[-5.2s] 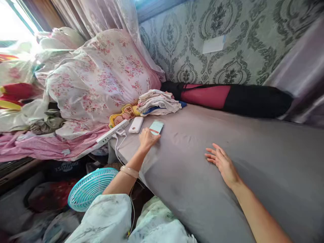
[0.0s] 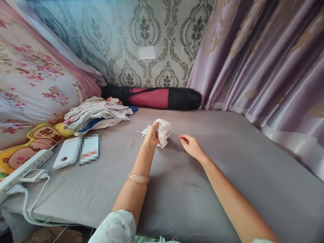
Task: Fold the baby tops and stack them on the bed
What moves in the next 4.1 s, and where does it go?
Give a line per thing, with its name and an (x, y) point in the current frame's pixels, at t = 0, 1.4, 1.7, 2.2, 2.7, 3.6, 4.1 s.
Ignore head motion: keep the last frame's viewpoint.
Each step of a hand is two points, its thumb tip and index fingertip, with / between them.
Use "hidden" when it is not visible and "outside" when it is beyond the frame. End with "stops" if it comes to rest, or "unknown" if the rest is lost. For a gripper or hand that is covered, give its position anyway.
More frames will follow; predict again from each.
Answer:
white printed baby top: (160, 132) (180, 141) (182, 141) (187, 140) (194, 139) (186, 133) (176, 137)
left hand: (160, 121)/(161, 122) (168, 130)/(168, 129) (169, 131)/(168, 130) (169, 131)/(166, 132) (177, 144)/(174, 140) (168, 122)/(165, 122) (156, 119)/(153, 119)
right hand: (181, 140)/(177, 139) (190, 130)/(188, 128) (192, 128)/(191, 130) (198, 126)/(197, 126) (203, 124)/(204, 123) (202, 121)/(201, 121) (202, 120)/(200, 119)

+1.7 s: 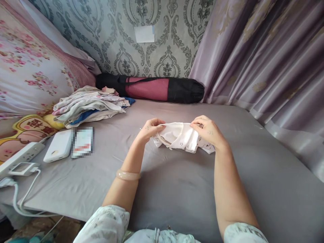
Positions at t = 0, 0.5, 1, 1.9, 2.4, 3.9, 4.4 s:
white printed baby top: (179, 137) (186, 136) (193, 135) (184, 129) (172, 134) (175, 116) (172, 115)
left hand: (166, 127)/(166, 125) (166, 126)/(163, 128) (174, 141)/(171, 136) (164, 116)/(162, 117) (149, 114)/(146, 114) (145, 82)/(143, 84) (152, 93)/(147, 92)
right hand: (191, 124)/(190, 126) (198, 121)/(197, 121) (203, 120)/(204, 119) (202, 116)/(201, 116) (203, 117)/(200, 115) (205, 88)/(203, 93) (206, 95)/(205, 100)

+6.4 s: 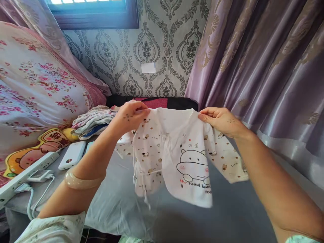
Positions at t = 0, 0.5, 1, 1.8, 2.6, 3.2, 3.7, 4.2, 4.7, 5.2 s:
white printed baby top: (174, 152) (169, 158) (170, 156) (170, 148) stops
left hand: (149, 112)/(148, 114) (156, 135)/(157, 137) (158, 132)/(158, 134) (161, 128)/(161, 130) (137, 132)/(135, 135) (144, 139)/(142, 141) (147, 141)/(145, 139) (144, 136)/(144, 133) (144, 129)/(141, 132) (140, 130)/(139, 130)
right hand: (197, 117)/(196, 119) (184, 137)/(183, 139) (182, 136)/(182, 137) (180, 129)/(180, 131) (207, 140)/(208, 143) (206, 144)/(209, 145) (211, 137)/(211, 137) (195, 135)/(191, 134) (186, 137)/(186, 133) (185, 137)/(186, 133)

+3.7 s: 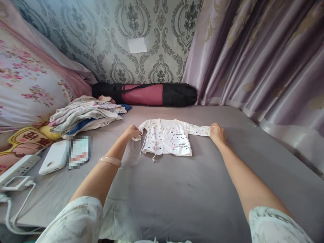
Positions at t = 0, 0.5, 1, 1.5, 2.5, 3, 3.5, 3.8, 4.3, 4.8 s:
left hand: (141, 135)/(139, 133) (138, 130)/(137, 126) (137, 122)/(134, 125) (133, 123)/(132, 122) (156, 128)/(156, 124) (163, 155)/(159, 150) (159, 150)/(158, 150) (162, 147)/(161, 149) (169, 154)/(168, 153) (147, 143)/(146, 147)
right hand: (211, 127)/(211, 127) (194, 126)/(190, 125) (184, 128)/(184, 124) (183, 129)/(184, 124) (171, 128)/(172, 122) (164, 149)/(165, 145) (166, 145)/(166, 147) (167, 139)/(167, 142) (165, 140)/(166, 143) (168, 133)/(168, 136)

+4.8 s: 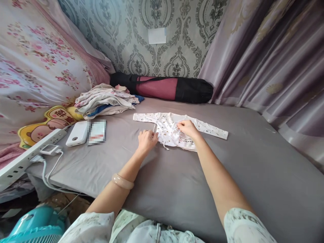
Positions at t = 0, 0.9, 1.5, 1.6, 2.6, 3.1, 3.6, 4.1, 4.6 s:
left hand: (157, 134)/(155, 137) (153, 138)/(152, 140) (153, 135)/(152, 139) (154, 136)/(152, 139) (159, 137)/(161, 134) (158, 139)/(159, 134) (167, 143)/(170, 144) (164, 136)/(169, 133) (179, 132)/(177, 125)
right hand: (178, 127)/(178, 130) (176, 118)/(176, 117) (171, 115)/(173, 117) (171, 116)/(172, 117) (158, 120)/(161, 117) (161, 118)/(162, 114) (174, 138)/(172, 136) (179, 134)/(174, 133) (182, 133)/(185, 127)

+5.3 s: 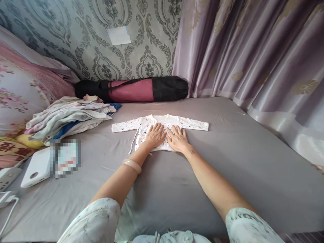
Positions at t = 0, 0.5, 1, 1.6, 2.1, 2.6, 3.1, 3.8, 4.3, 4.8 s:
left hand: (165, 133)/(163, 126) (163, 129)/(162, 124) (154, 119)/(152, 115) (160, 117)/(159, 113) (177, 123)/(177, 119) (181, 126)/(178, 118) (184, 130)/(180, 118) (152, 134)/(149, 126) (148, 136)/(146, 129) (146, 132)/(144, 127)
right hand: (167, 136)/(167, 128) (163, 139)/(165, 130) (163, 140)/(162, 132) (165, 134)/(163, 128) (204, 124)/(207, 124) (204, 120)/(206, 119) (202, 111)/(202, 110) (174, 111)/(176, 108) (164, 117)/(166, 114) (165, 118)/(171, 113)

